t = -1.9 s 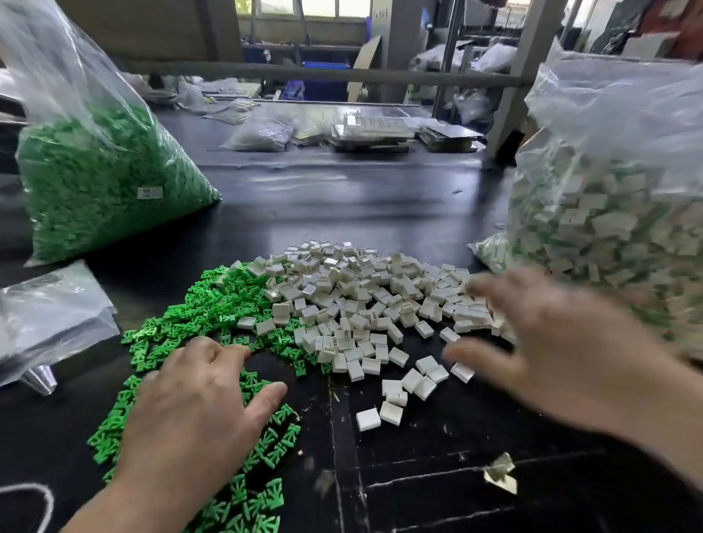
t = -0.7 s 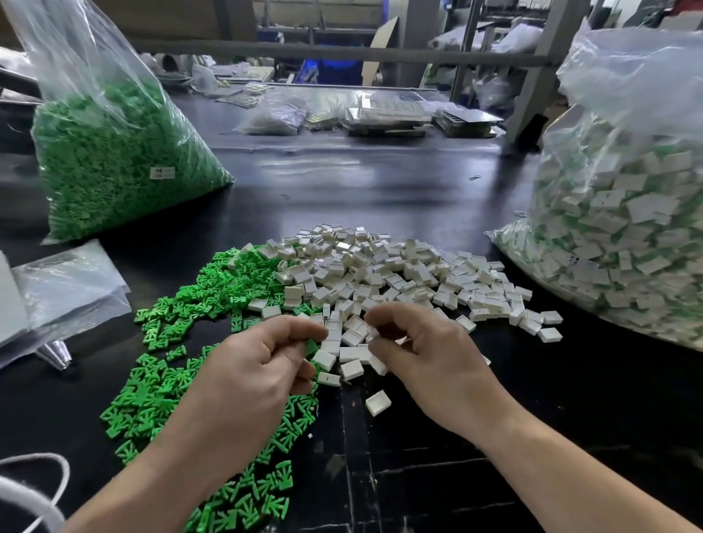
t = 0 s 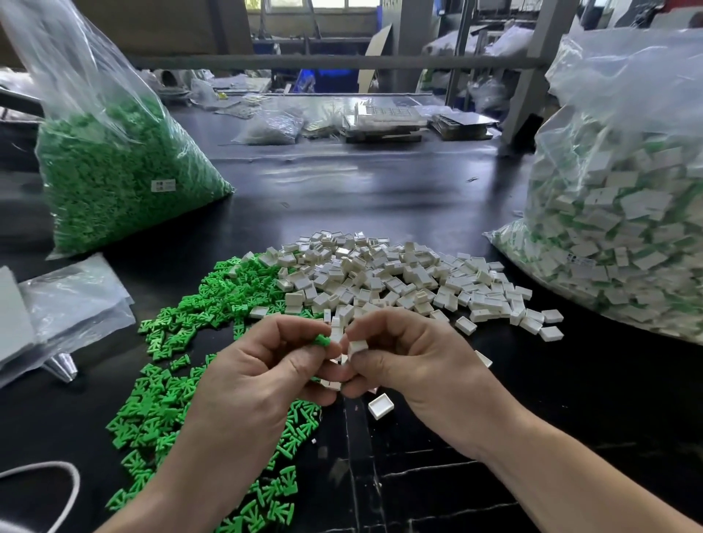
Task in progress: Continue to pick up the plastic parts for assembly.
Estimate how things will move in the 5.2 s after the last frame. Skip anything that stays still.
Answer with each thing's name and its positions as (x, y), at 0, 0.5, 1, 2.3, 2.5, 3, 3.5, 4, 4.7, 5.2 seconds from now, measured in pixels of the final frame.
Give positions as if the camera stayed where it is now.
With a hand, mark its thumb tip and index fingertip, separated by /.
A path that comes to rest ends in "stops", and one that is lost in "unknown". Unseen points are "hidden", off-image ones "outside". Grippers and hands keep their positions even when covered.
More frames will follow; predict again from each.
white plastic housing: (357, 347) (341, 352) (341, 352) (348, 373) (344, 369) (337, 361) (339, 363) (341, 364) hidden hidden
green plastic clip: (322, 341) (324, 342) (332, 347) (342, 376) (340, 374) (338, 368) (336, 362) (334, 356) hidden hidden
left hand: (318, 355)/(332, 337) (319, 350)/(329, 329) (331, 348)/(332, 345) (344, 364)/(347, 349) (345, 375)/(358, 354) (340, 358)/(359, 347) (343, 371)/(350, 358) (343, 370)/(337, 359) (329, 386)/(316, 368) (324, 381)/(311, 367)
right hand: (353, 358)/(348, 346) (339, 357)/(327, 346) (346, 342)/(332, 339) (340, 357)/(331, 384) (338, 356)/(323, 390) (335, 355)/(317, 384) (332, 359)/(315, 382) (335, 351)/(341, 385) (348, 393)/(367, 369) (361, 369)/(359, 367)

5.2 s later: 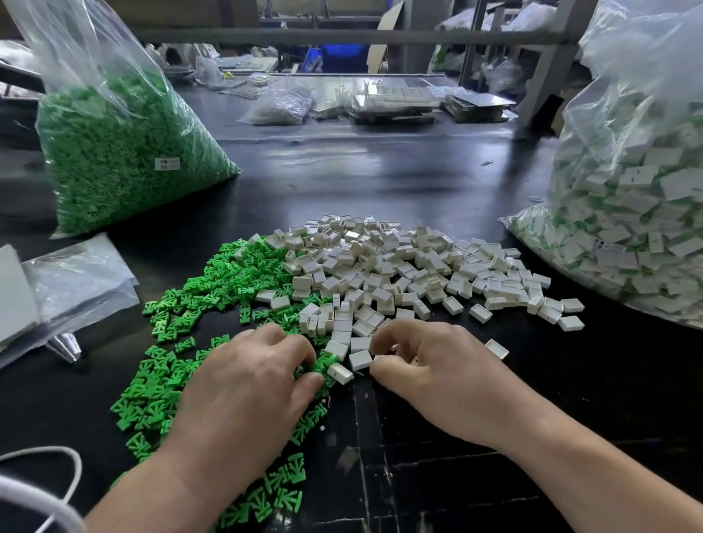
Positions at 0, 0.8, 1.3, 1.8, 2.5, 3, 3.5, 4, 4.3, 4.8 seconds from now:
white plastic housing: (380, 358) (361, 342) (354, 347) (355, 344) (355, 344) (354, 356) hidden hidden hidden hidden
green plastic clip: hidden (335, 338) (344, 344) (346, 341) (348, 344) (348, 356) hidden hidden hidden hidden
left hand: (334, 367)/(320, 352) (326, 346)/(339, 328) (334, 346)/(341, 335) (339, 348)/(348, 334) (346, 358)/(351, 338) (355, 346)/(377, 341) (351, 347)/(366, 331) (355, 352)/(365, 339) (350, 340)/(365, 327) (361, 383)/(345, 350)
right hand: (372, 356)/(370, 354) (359, 345)/(344, 349) (350, 345)/(348, 355) (357, 344)/(342, 339) (351, 350)/(340, 356) (358, 357)/(331, 368) (344, 345)/(316, 354) (349, 350)/(320, 360) (348, 338)/(319, 362) (406, 292)/(410, 317)

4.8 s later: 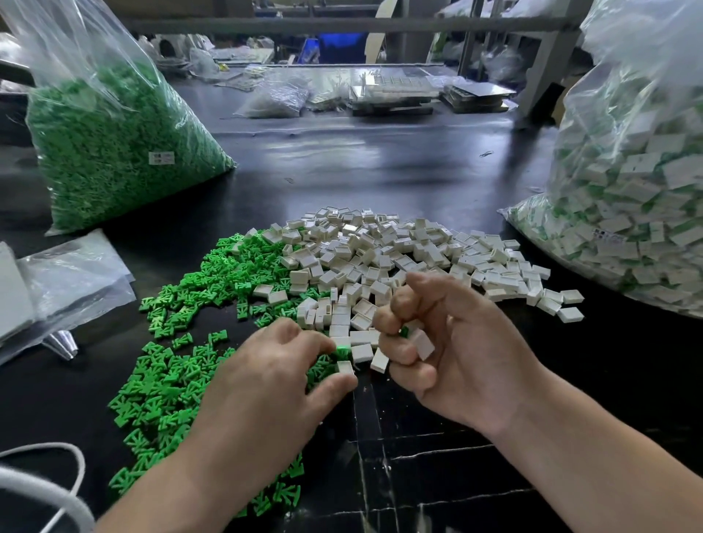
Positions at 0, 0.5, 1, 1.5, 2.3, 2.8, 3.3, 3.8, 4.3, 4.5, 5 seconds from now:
white plastic housing: (421, 344) (414, 359) (409, 373) (412, 365) (408, 370) (407, 373) (402, 377) (399, 376) (401, 381) (401, 383) (403, 388)
green plastic clip: (404, 332) (402, 350) (400, 366) (399, 361) (395, 364) hidden hidden hidden hidden hidden hidden
white plastic housing: (361, 353) (348, 343) (369, 350) (368, 340) (364, 343) (362, 345) (352, 343) (347, 343) (346, 340) (346, 340) (348, 351)
green plastic clip: hidden hidden hidden hidden hidden hidden (324, 334) (333, 337) (336, 335) (339, 337) (339, 350)
left hand: (358, 377)/(342, 344) (349, 383)/(339, 373) (359, 383)/(336, 320) (332, 382)/(314, 362) (324, 382)/(303, 364) (319, 352)/(320, 344) (312, 337)/(329, 330) (341, 350)/(356, 326) (328, 334)/(334, 333) (336, 336)/(334, 340) (343, 338)/(375, 335)
right hand: (402, 285)/(407, 310) (338, 345)/(349, 358) (359, 349)/(363, 353) (365, 344)/(363, 339) (360, 341)/(360, 342) (358, 345)/(358, 345) (351, 346)/(344, 346) (351, 345)/(346, 352) (344, 338)/(351, 357) (347, 338)/(350, 354) (352, 348)/(340, 362)

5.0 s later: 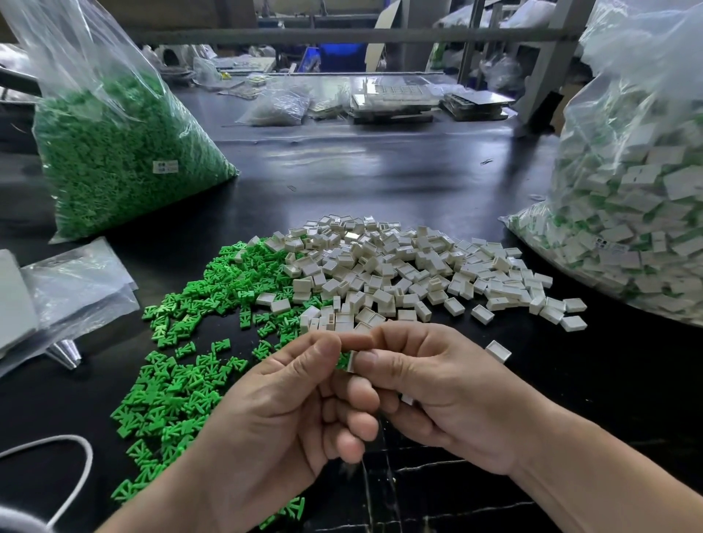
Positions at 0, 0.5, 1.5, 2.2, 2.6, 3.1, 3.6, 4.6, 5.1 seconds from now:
white plastic housing: (408, 399) (408, 395) (412, 378) (437, 352) (428, 372) (430, 407) (437, 383) (427, 392) (430, 395)
white plastic housing: hidden hidden (402, 360) hidden hidden (414, 394) (427, 368) hidden hidden
white plastic housing: (353, 362) (354, 352) (380, 336) (433, 320) (417, 348) (399, 380) (415, 353) hidden hidden
green plastic clip: (344, 360) (351, 352) (365, 335) (418, 320) hidden hidden hidden hidden hidden
white plastic housing: hidden hidden (357, 353) (357, 353) (359, 355) (363, 358) (394, 341) hidden hidden
left hand: (348, 350)/(379, 345) (352, 344)/(379, 333) (346, 348)/(355, 339) (359, 368)/(371, 317) (346, 389)/(351, 379) (378, 380)/(361, 324) (356, 392)/(340, 383) (331, 389)/(324, 385) (334, 352)/(340, 330)
right hand: (356, 359)/(344, 372) (356, 349)/(337, 365) (373, 336)/(381, 357) (420, 314)/(407, 302) (376, 328)/(372, 335) (359, 347)/(362, 375) (382, 335)/(361, 333) (359, 361)/(361, 350) (362, 359)/(356, 348)

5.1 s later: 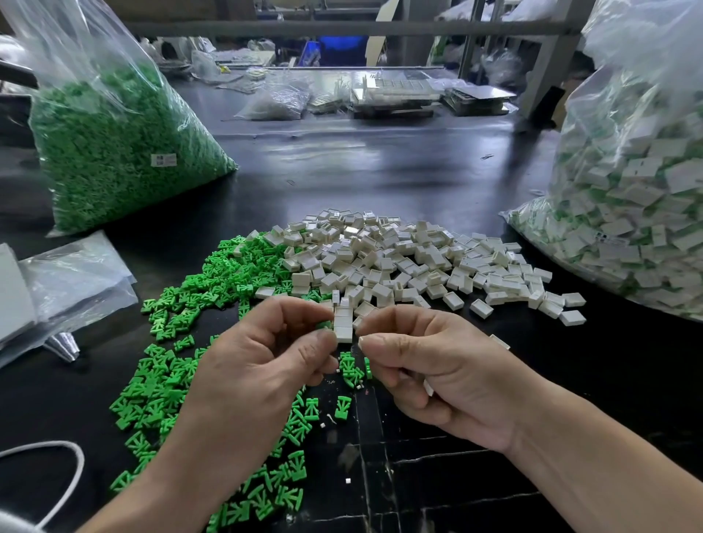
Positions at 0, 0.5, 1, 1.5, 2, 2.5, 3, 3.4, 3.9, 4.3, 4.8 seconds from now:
white plastic housing: (428, 388) (422, 391) (414, 394) hidden hidden hidden hidden hidden hidden hidden hidden
white plastic housing: hidden (362, 338) (358, 341) (354, 348) (351, 346) (353, 340) (354, 335) (357, 344) (343, 348) (331, 375) hidden
green plastic clip: (326, 326) (344, 334) (346, 336) (345, 345) hidden hidden hidden (340, 343) (329, 358) (320, 371) hidden
left hand: (333, 345)/(339, 323) (334, 339)/(338, 334) (333, 343)/(342, 345) (343, 351)/(349, 363) (346, 346)/(353, 350) (347, 344)/(355, 353) (349, 342)/(344, 352) (334, 330)/(338, 346) (345, 334)/(338, 355) (304, 304)/(333, 337) (300, 301)/(374, 379)
right hand: (360, 353)/(355, 341) (360, 356)/(343, 334) (361, 330)/(358, 361) (356, 331)/(366, 373) (351, 325)/(349, 367) (346, 318)/(342, 361) (342, 344)/(342, 331) (357, 317)/(353, 376) (349, 335)/(339, 365) (325, 358)/(333, 397) (282, 407)/(285, 437)

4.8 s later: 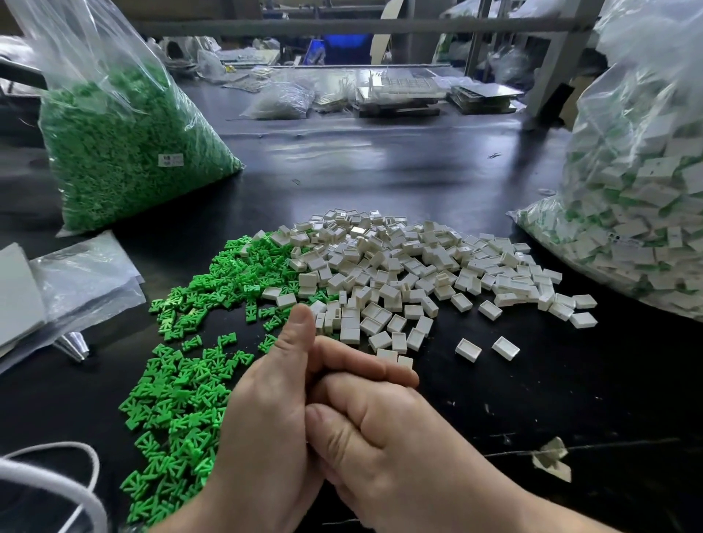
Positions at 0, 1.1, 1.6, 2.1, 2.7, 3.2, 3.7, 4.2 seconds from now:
white plastic housing: hidden (360, 369) (364, 369) (364, 386) (358, 382) (348, 382) (345, 387) (426, 331)
green plastic clip: hidden (349, 366) hidden hidden hidden (342, 382) (373, 353) (406, 322)
left hand: (310, 303)/(384, 382) (350, 368)/(354, 357) (350, 362)/(350, 353) (355, 386)/(359, 377) (344, 376)/(346, 369) (342, 371)/(358, 369) (338, 372)/(353, 371) (343, 360)/(347, 350)
right hand: (291, 409)/(295, 440) (353, 347)/(346, 375) (355, 348)/(356, 381) (349, 362)/(365, 399) (350, 358)/(365, 399) (347, 366)/(356, 390) (340, 369)/(353, 392) (406, 315)/(415, 333)

